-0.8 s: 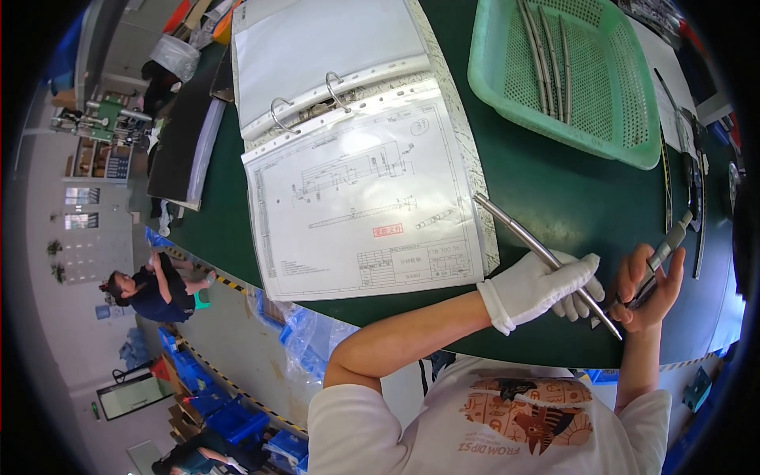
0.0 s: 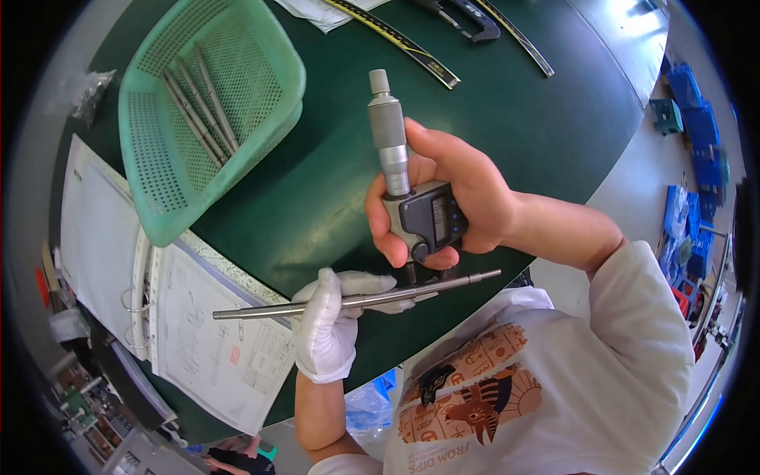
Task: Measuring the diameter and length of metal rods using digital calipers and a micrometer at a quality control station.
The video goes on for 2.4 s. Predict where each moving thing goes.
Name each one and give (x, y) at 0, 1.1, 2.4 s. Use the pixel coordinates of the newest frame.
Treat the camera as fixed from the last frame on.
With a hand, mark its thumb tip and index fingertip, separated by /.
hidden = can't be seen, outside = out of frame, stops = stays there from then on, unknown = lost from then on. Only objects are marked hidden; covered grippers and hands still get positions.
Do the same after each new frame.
gray digital micrometer: (416, 204) (400, 212) (402, 213)
left hand: (309, 272)/(379, 281) (310, 284)/(367, 288) (320, 292)/(369, 291)
right hand: (413, 112)/(382, 235) (393, 140)/(371, 238) (380, 142)/(375, 249)

